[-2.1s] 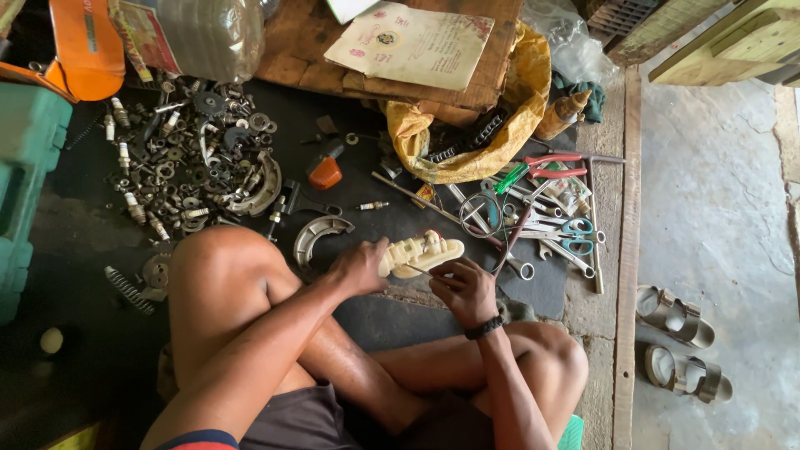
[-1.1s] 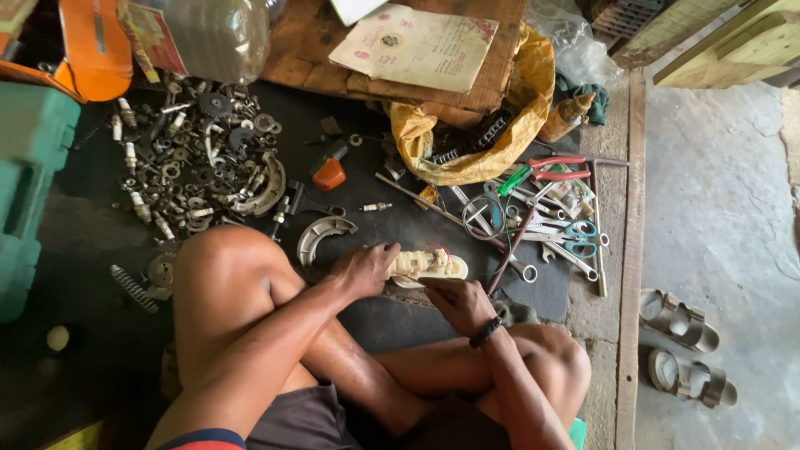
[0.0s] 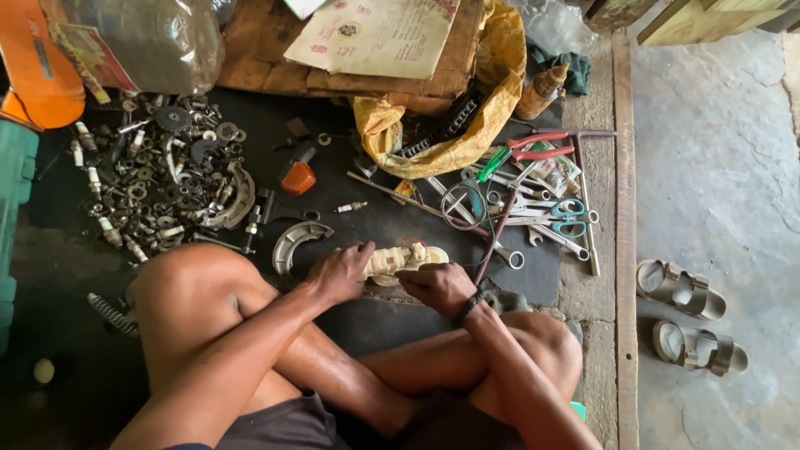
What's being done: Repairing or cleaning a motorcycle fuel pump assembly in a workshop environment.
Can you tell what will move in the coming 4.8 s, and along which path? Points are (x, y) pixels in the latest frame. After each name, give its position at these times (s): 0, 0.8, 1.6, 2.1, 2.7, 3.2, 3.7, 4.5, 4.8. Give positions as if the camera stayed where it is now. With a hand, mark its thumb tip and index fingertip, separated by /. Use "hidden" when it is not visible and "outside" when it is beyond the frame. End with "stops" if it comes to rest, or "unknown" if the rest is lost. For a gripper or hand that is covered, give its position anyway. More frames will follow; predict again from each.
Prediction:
red-handled screwdriver: (404, 279) (399, 275) (405, 260) (407, 270) (399, 276) stops
left hand: (354, 273)/(366, 240) (357, 273)/(367, 238) (356, 270)/(366, 235) (384, 287)/(364, 240) (388, 279)/(366, 249) (392, 281)/(365, 247) (393, 276)/(371, 240) (393, 275)/(368, 256) (387, 270)/(369, 256)
right hand: (408, 285)/(402, 278) (402, 283)/(400, 277) (410, 266)/(411, 260) (410, 277)/(411, 271) (406, 281)/(402, 274) (404, 280)/(401, 275) (403, 278)/(399, 276) (404, 283)/(400, 281) (403, 281)/(398, 275)

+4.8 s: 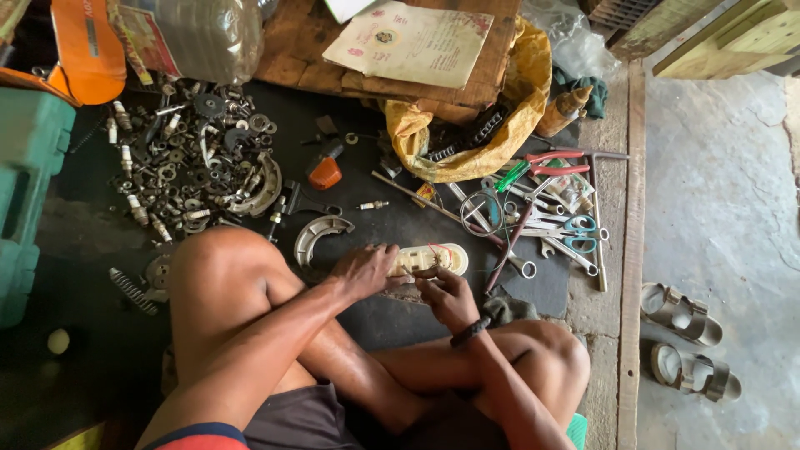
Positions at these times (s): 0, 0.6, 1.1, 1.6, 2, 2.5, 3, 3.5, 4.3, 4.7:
cream plastic fuel pump assembly: (421, 260) (422, 260) (411, 267) (408, 267) (406, 267) (415, 265) (419, 261) (408, 265) (396, 272) (416, 254)
red-handled screwdriver: (415, 278) (408, 273) (436, 260) (424, 279) (424, 283) (414, 281) (414, 280) (419, 271) (425, 269) (428, 268)
left hand: (405, 269)/(387, 255) (401, 285)/(392, 258) (402, 284)/(388, 245) (367, 250)/(386, 240) (368, 258)/(383, 246) (372, 251)/(383, 247) (380, 258)/(385, 247) (393, 290)/(381, 252) (385, 283)/(385, 259) (398, 279)/(384, 248)
right hand: (421, 281)/(416, 275) (408, 276)/(406, 271) (446, 271)/(445, 262) (430, 283)/(424, 271) (421, 285)/(419, 274) (415, 285)/(410, 274) (420, 280)/(415, 270) (421, 273)/(416, 265) (415, 268)/(415, 268) (426, 285)/(426, 269)

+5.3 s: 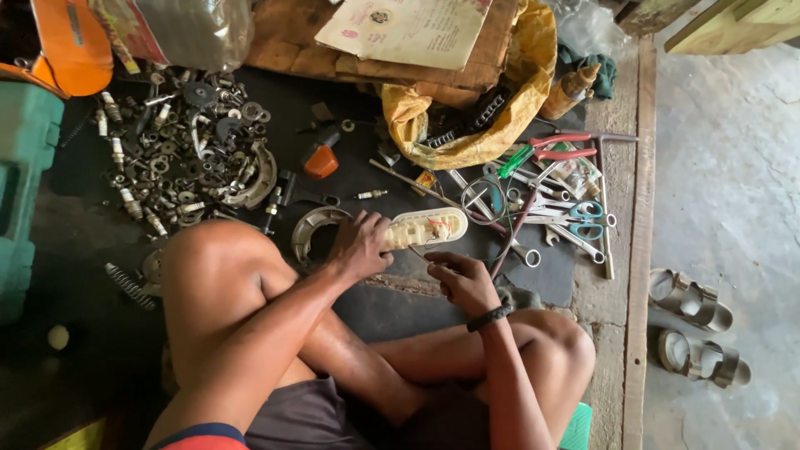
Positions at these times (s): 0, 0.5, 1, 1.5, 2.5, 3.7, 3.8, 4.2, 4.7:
cream plastic fuel pump assembly: (416, 230) (420, 240) stops
red-handled screwdriver: (428, 259) (427, 262) (422, 260) (417, 264) (406, 262) (401, 260) (399, 259) (391, 259) (389, 256)
left hand: (389, 256)/(385, 227) (392, 261)/(393, 228) (394, 271)/(384, 227) (395, 268)/(389, 234) (399, 262)/(389, 231) (387, 255)/(385, 233) (391, 265)/(387, 230) stops
right hand: (433, 270)/(427, 259) (434, 269)/(427, 261) (429, 270)/(430, 259) (428, 267)/(427, 260) (415, 264)/(413, 261) (415, 265)/(418, 258) (412, 264)/(415, 259) (405, 261)/(408, 260) (407, 259)/(409, 266)

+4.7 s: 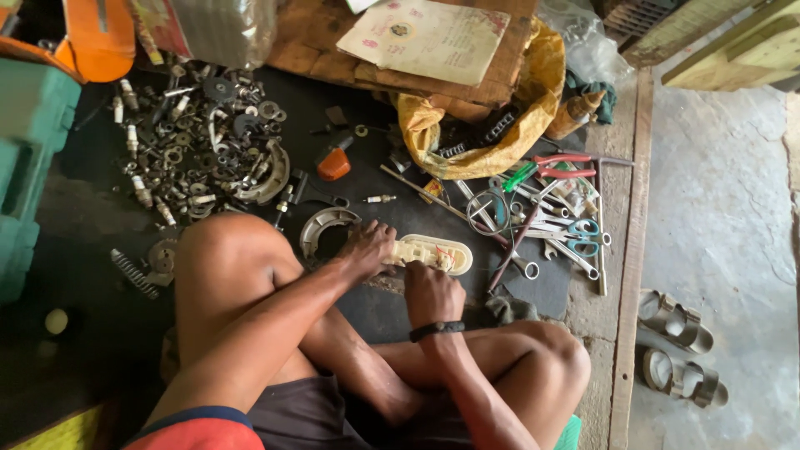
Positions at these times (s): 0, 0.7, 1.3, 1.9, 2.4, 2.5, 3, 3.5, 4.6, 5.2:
cream plastic fuel pump assembly: (422, 254) (427, 242) (429, 242) (430, 247) (432, 249) (432, 252) (418, 237) (396, 211) (396, 207) (399, 218)
red-handled screwdriver: (405, 262) (504, 268) (487, 259) (498, 263) stops
cream plastic pump end cover: hidden hidden (391, 271) (391, 281) (393, 282) (392, 285) (392, 296) (443, 261) (436, 261) (459, 268)
left hand: (393, 272)/(388, 237) (409, 272)/(390, 232) (412, 239)/(412, 265) (406, 245)/(408, 262) (410, 249)/(403, 260) (410, 252)/(400, 264) (414, 246)/(408, 246) (408, 232)/(405, 219) (402, 217)/(403, 213) (408, 249)/(414, 227)
right hand: (409, 267)/(411, 274) (515, 244)/(524, 233) (462, 257)/(486, 243) (417, 270)/(406, 285) (403, 278)/(401, 290) (400, 283)/(397, 293) (392, 303)/(394, 299) (442, 259)/(446, 248) (434, 262)/(437, 243) (453, 281)/(460, 253)

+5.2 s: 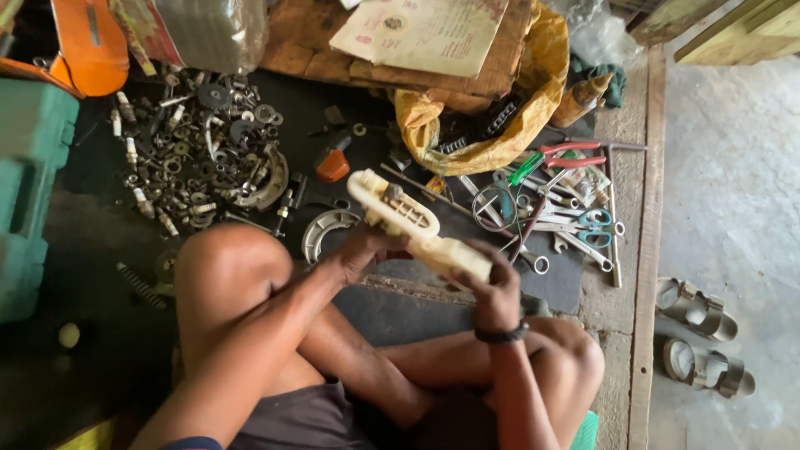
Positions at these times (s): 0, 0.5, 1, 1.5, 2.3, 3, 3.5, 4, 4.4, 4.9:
cream plastic fuel pump assembly: (398, 212) (393, 221) (384, 215) (394, 221) (399, 220) (397, 218) (398, 214) (398, 214) (402, 214) (446, 267)
cream plastic pump end cover: (460, 261) (469, 251) (465, 242) (472, 257) (477, 261) (476, 255) (476, 250) (475, 250) (475, 255) (522, 251)
left hand: (407, 243)/(414, 222) (412, 248)/(412, 225) (402, 239)/(407, 220) (412, 248)/(413, 226) (414, 247)/(417, 226) (412, 243)/(417, 222) (413, 240)/(417, 217) (414, 237)/(417, 215) (416, 239)/(418, 214) (422, 331)/(414, 307)
right hand: (453, 274)/(461, 246) (462, 248)/(472, 230) (462, 253)/(475, 223) (454, 259)/(472, 235) (460, 262)/(480, 237) (464, 258)/(483, 233) (465, 251)/(479, 228) (467, 249)/(480, 225) (469, 254)/(482, 232) (516, 242)/(521, 229)

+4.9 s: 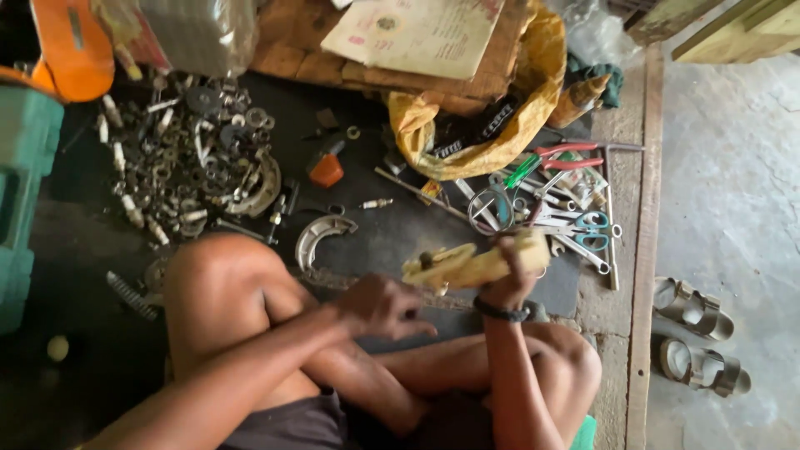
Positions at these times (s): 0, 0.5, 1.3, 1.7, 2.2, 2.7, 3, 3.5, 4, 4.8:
cream plastic fuel pump assembly: (444, 269) (393, 295) (397, 298) (398, 298) (397, 298) (397, 299) (391, 296) (397, 299) (398, 293) (385, 259)
cream plastic pump end cover: (521, 252) (431, 227) (442, 232) (445, 231) (442, 231) (440, 233) (441, 234) (446, 237) (485, 217) (439, 246)
left hand: (420, 334)/(412, 309) (425, 299)/(429, 259) (424, 297)/(427, 269) (423, 299)/(428, 266) (424, 298)/(426, 271) (422, 300)/(422, 276) (417, 299)/(423, 266) (421, 306)/(424, 275) (415, 309)/(416, 273) (402, 251)/(398, 232)
right hand: (515, 243)/(519, 230) (423, 213)/(418, 214) (429, 219)/(424, 207) (433, 219)/(426, 208) (427, 222)/(425, 204) (425, 221)/(425, 213) (426, 228)/(428, 215) (429, 228)/(429, 224) (482, 199)/(482, 182) (465, 214)/(500, 194)

